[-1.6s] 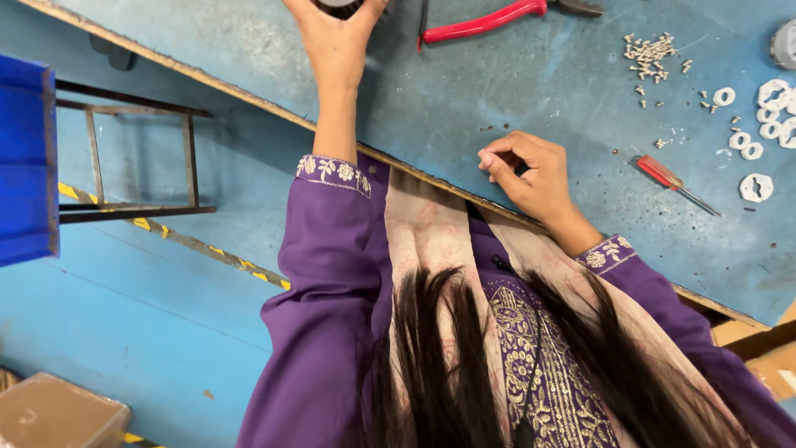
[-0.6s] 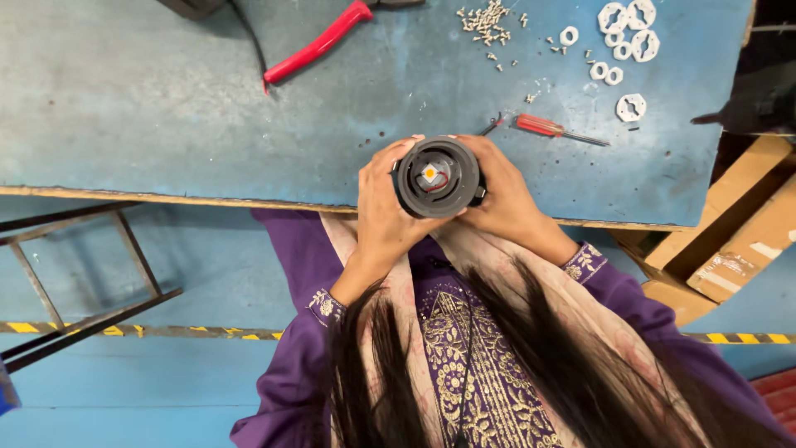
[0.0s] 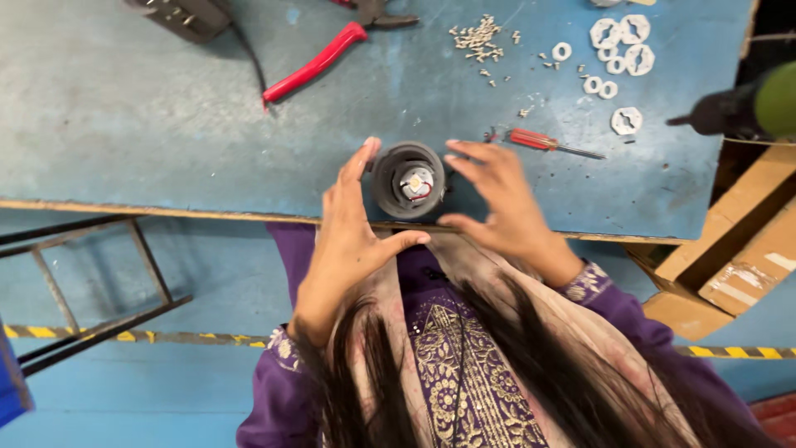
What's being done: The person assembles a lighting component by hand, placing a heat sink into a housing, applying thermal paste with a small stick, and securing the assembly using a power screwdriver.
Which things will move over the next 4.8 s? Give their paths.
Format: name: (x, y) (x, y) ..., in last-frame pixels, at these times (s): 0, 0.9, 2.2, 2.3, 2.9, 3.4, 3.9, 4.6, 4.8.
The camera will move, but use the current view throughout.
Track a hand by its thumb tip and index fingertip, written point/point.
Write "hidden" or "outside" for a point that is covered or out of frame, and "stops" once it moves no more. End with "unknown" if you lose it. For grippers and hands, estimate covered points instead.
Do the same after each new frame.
black round lamp housing with wire: (408, 182) (461, 209) stops
small red-handled screwdriver: (545, 143) (495, 202) (504, 181) (503, 178) (506, 171) (499, 180) (472, 169) (488, 178) (484, 176)
left hand: (427, 236)/(365, 143) (475, 235)/(450, 177) (471, 246)/(449, 174) (470, 246)/(449, 173) stops
right hand: (451, 215)/(458, 159) (520, 211)/(546, 184) (524, 185)/(543, 162) (525, 181)/(542, 156) (544, 158)/(536, 146) (525, 182)/(525, 165) (482, 163)/(485, 145) (507, 178)/(508, 153) (502, 174)/(504, 149)

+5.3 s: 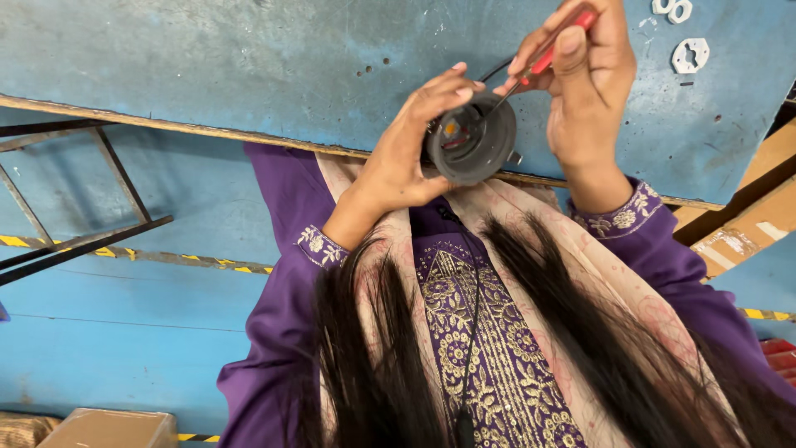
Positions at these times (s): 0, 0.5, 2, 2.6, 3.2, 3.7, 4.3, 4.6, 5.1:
black round lamp housing with wire: (471, 138) (468, 135) (466, 136) (469, 122) (480, 106) (453, 114) (507, 101) (505, 101) (513, 92)
small red-handled screwdriver: (530, 71) (513, 91) (497, 190) (598, 88) (603, 99) stops
left hand: (471, 173)/(462, 91) (472, 172)/(460, 90) (469, 167)/(460, 92) (470, 172)/(458, 67) (454, 109)/(447, 96) (433, 99)/(434, 89) (467, 93)/(457, 94) (471, 89)/(460, 91) (484, 86)/(476, 83)
right hand: (571, 49)/(553, 41) (547, 89)/(545, 61) (504, 210)/(515, 195) (661, 79)/(641, 73) (542, 116)/(555, 111) (460, 124)/(457, 100) (485, 126)/(490, 109) (514, 115)/(515, 101) (520, 99)/(526, 87)

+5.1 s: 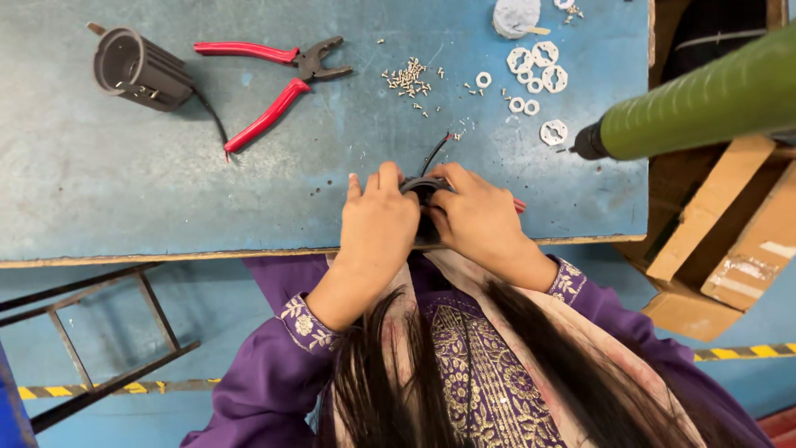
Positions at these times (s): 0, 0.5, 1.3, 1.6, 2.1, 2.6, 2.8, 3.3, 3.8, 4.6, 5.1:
black round lamp housing with wire: (425, 209) (428, 206) (400, 206) (403, 194) (397, 194) (389, 197) (389, 197) hidden hidden (413, 159) (408, 167)
small paste applicator stick: (535, 30) (535, 30) (536, 4) (524, 9) outside outside stops
left hand: (405, 209)/(400, 207) (407, 204)/(401, 200) (404, 222)/(392, 209) (387, 190)/(388, 185) (383, 195)/(378, 190) (329, 150)/(319, 115) outside outside outside outside outside
right hand: (432, 212)/(433, 204) (449, 209)/(448, 200) outside (536, 6)/(534, 3) outside (540, 52)/(581, 8) (513, 122)/(521, 112) (481, 144)/(485, 126) unknown

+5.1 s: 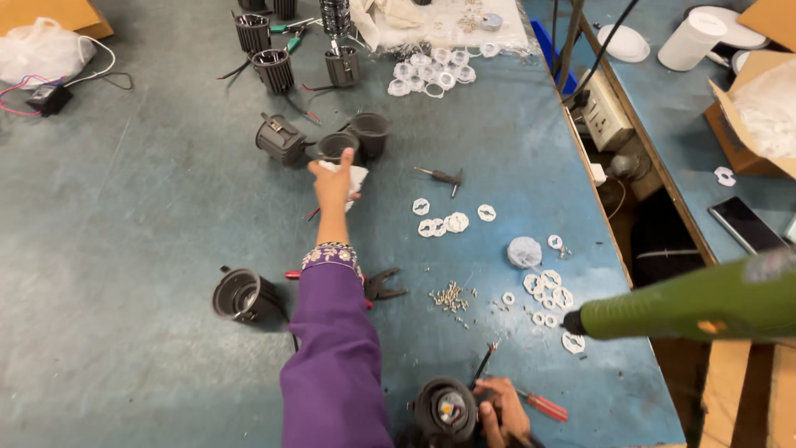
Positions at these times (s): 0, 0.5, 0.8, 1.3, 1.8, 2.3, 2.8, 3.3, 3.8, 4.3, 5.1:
small paste applicator stick: (534, 266) (534, 266) (534, 266) (534, 266) (534, 266) (534, 266) (534, 266) (534, 266) (534, 266) (534, 266) (514, 258)
white wiping cloth: (352, 180) (336, 131) (276, 162) (330, 154) (342, 165) (357, 248) (371, 335) (370, 335) (355, 338) stops
red-handled pliers: (371, 289) (371, 289) (371, 289) (371, 289) (371, 289) (371, 289) (371, 289) (366, 301) (358, 301) stops
black ribbed lamp housing: (338, 152) (408, 142) (408, 142) (408, 142) (408, 142) (408, 142) hidden hidden hidden hidden hidden
black ribbed lamp housing: (281, 138) (281, 138) (282, 135) (331, 121) (338, 126) (338, 126) hidden hidden hidden hidden hidden
left hand: (352, 151)/(322, 159) (327, 116)/(320, 118) (278, 139)/(243, 133) (335, 155)/(328, 130) (324, 159)/(323, 154) (348, 233)/(334, 234) (365, 349)/(349, 327) (359, 337)/(355, 319) (422, 425)/(407, 388) (430, 416)/(422, 399) (432, 407)/(422, 401)
right hand: (483, 397)/(482, 376) (474, 387)/(475, 363) (477, 394)/(473, 369) (473, 408)/(471, 385) (484, 395)/(479, 376) (485, 390)/(483, 372) (483, 398)/(482, 379) (480, 394)/(480, 376) (497, 397)/(493, 379) (533, 297)/(539, 281) (530, 248)/(530, 248)

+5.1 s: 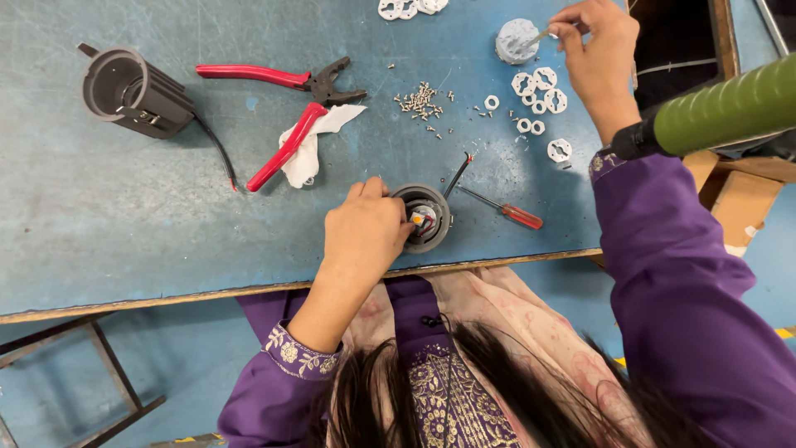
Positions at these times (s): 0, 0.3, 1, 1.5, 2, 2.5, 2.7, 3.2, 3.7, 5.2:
small paste applicator stick: (540, 37) (543, 42) (543, 40) (542, 48) (549, 38) (539, 55) (530, 58) (547, 30) (554, 26) (557, 35)
right hand: (558, 27)/(558, 26) (555, 34)/(559, 33) (557, 32)/(554, 32) (563, 28)/(562, 27) (574, 22)/(570, 20) (558, 40)/(554, 41) (553, 42)/(547, 46) (577, 23)/(569, 29) (572, 26)/(571, 23) (572, 31)/(573, 25)

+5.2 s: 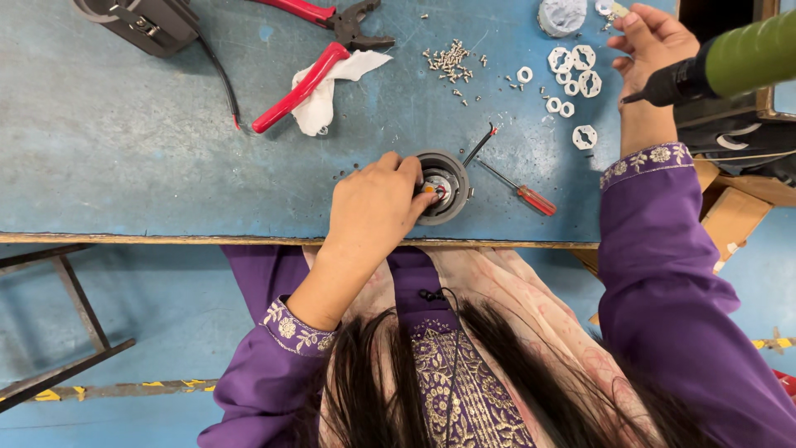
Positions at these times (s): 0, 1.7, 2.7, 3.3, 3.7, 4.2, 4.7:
black round lamp housing with wire: (438, 188) (451, 203) (436, 212) stops
small paste applicator stick: (613, 10) hidden (450, 207) (445, 220) stops
left hand: (431, 196)/(409, 181) (437, 208)/(435, 200) (421, 244)/(426, 231) (419, 243)/(430, 235) stops
right hand: (630, 8)/(632, 1) outside (482, 207)/(478, 199) (470, 218)/(464, 212) (473, 220)/(457, 217) (485, 234)/(457, 221) (492, 210)/(468, 214)

